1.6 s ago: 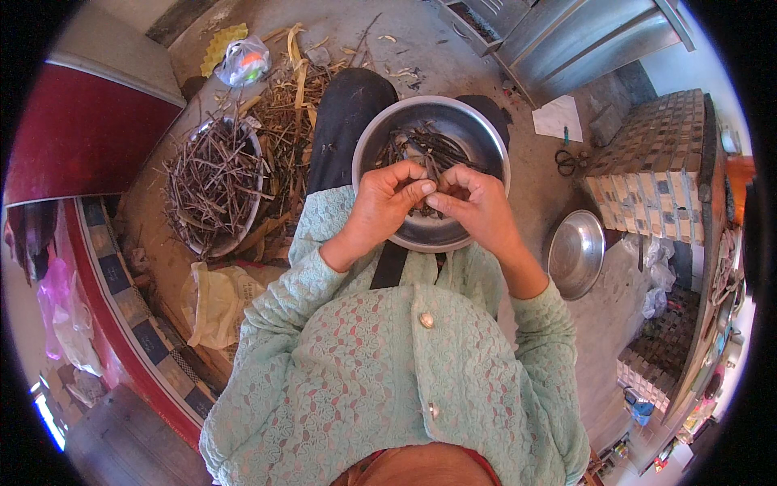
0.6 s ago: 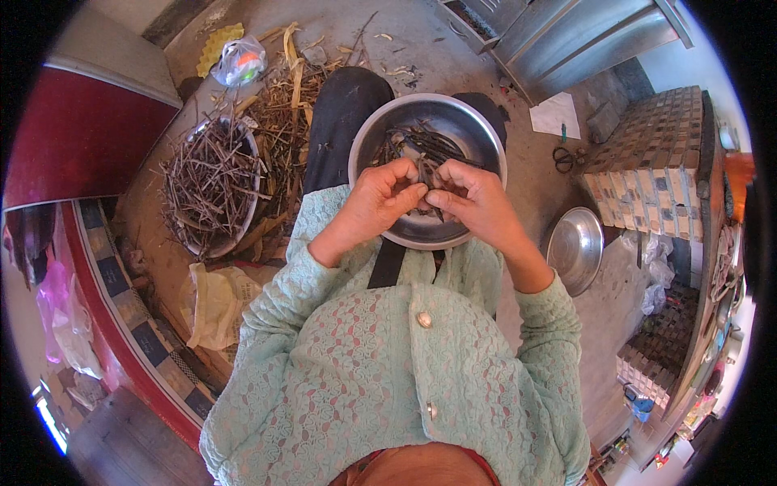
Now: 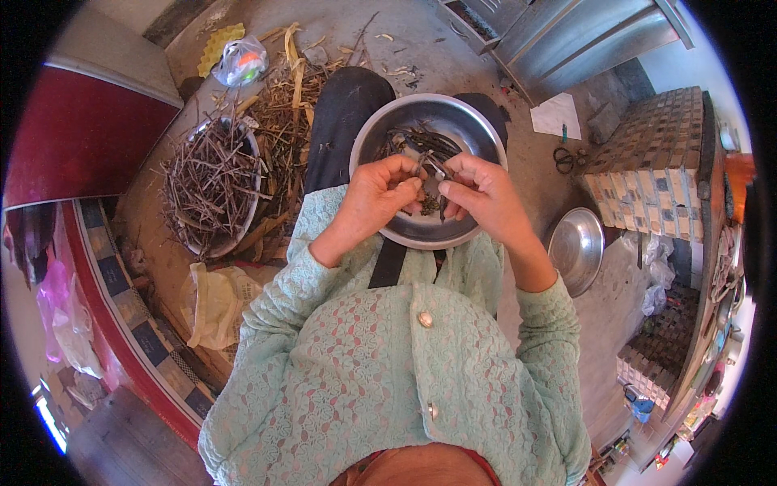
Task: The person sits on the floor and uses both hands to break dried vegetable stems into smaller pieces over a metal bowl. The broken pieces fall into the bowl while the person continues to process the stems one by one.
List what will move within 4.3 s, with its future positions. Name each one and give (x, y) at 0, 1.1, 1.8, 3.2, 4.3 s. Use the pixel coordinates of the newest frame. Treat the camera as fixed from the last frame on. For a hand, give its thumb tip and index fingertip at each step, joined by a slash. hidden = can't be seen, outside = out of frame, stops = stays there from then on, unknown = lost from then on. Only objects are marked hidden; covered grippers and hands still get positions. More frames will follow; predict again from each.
right hand: (443, 187)/(442, 181) (445, 177)/(444, 170) (455, 171)/(448, 167) (440, 171)/(444, 175) (442, 184)/(443, 179)

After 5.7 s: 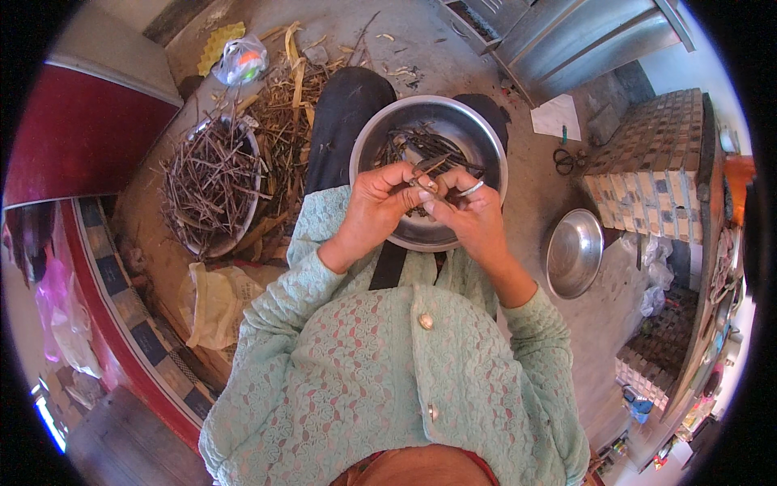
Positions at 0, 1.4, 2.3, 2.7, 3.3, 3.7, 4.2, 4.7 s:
small bunch of dried bean pods: (431, 181) (429, 186) (426, 185) (426, 184) (438, 178) (441, 179) (468, 185) (505, 169)
left hand: (428, 193)/(430, 189) (412, 171)/(419, 169) (414, 176)/(421, 172) (410, 170)/(414, 170) (426, 187)/(427, 186) (429, 183)/(429, 183) (413, 165)/(417, 175) (437, 207)/(430, 194)
right hand: (426, 203)/(440, 199) (451, 177)/(446, 173) (437, 192)/(436, 185) (457, 174)/(447, 166) (454, 178)/(444, 165) (456, 177)/(447, 166) (460, 171)/(446, 162) (493, 155)/(476, 153)

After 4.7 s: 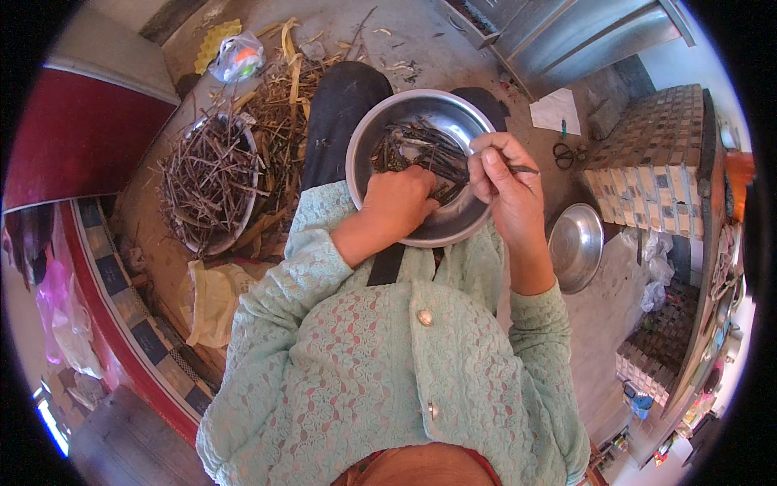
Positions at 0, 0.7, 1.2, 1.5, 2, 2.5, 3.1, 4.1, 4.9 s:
small bunch of dried bean pods: (504, 163) (442, 179) (440, 190) (424, 198) (419, 194) hidden hidden hidden hidden
dark dried bean pod: hidden hidden hidden hidden hidden (417, 145) (447, 158) (423, 193) (230, 168)
left hand: (436, 202)/(428, 189) (437, 194)/(433, 189) (432, 203)/(425, 203) (419, 204)/(420, 198) (420, 192)/(419, 202) (264, 153)/(278, 162) (310, 159)/(305, 143) (414, 178)/(414, 180) (246, 152)/(238, 155)
right hand: (491, 149)/(474, 147) (451, 174)/(441, 171) (451, 176)/(449, 173) (446, 180)/(445, 162) (423, 206)/(427, 182) (429, 153)/(429, 139) (442, 160)/(446, 142) (427, 186)/(425, 175) (411, 168)/(419, 155)

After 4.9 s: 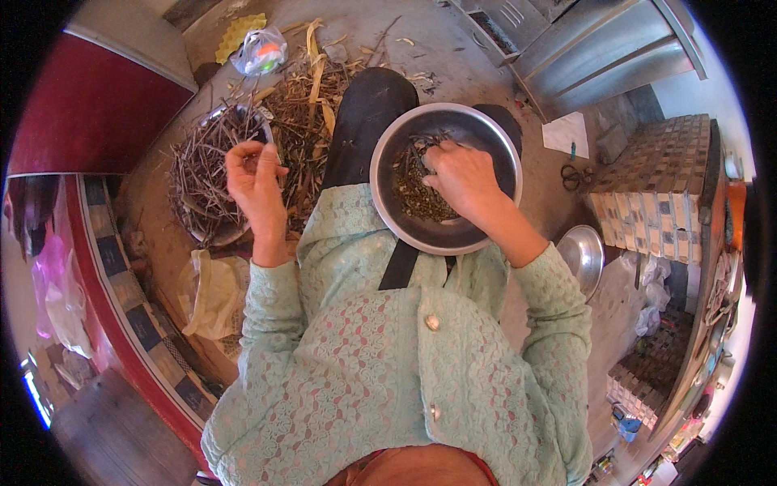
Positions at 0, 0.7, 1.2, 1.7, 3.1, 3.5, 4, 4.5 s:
dark dried bean pod: hidden hidden (443, 183) (461, 175) (444, 179) (455, 183) (445, 191) (450, 192)
left hand: (271, 145)/(262, 147) (408, 183)/(408, 180) (413, 180)/(418, 174) (418, 171)/(415, 164) (440, 184)/(438, 188) (452, 191)/(444, 187) (448, 198)/(439, 196) (450, 197)/(446, 198)
right hand: (430, 177)/(439, 166) (463, 178)/(460, 164) (459, 187)/(459, 181) (471, 177)/(471, 172) (450, 202)/(455, 186) (454, 189)/(457, 183) (450, 195)/(459, 192) (453, 188)/(460, 191)

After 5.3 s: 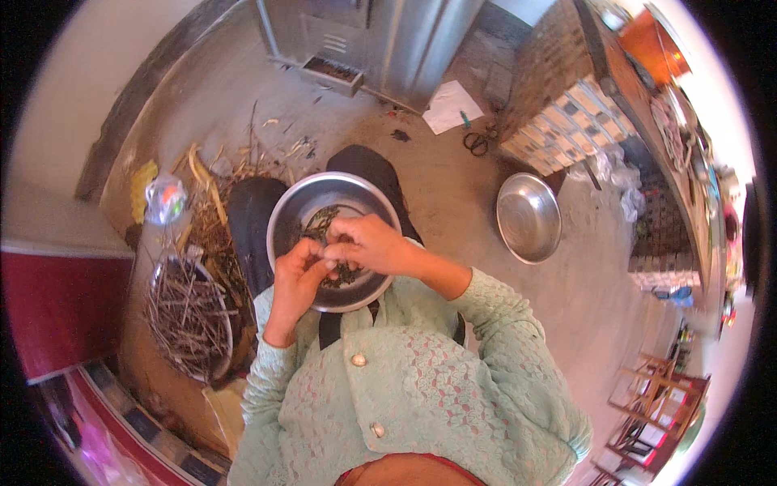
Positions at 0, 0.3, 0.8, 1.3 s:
left hand: (331, 261)/(327, 260) (337, 261)/(335, 259) (337, 257)/(337, 255) (345, 253)/(337, 255)

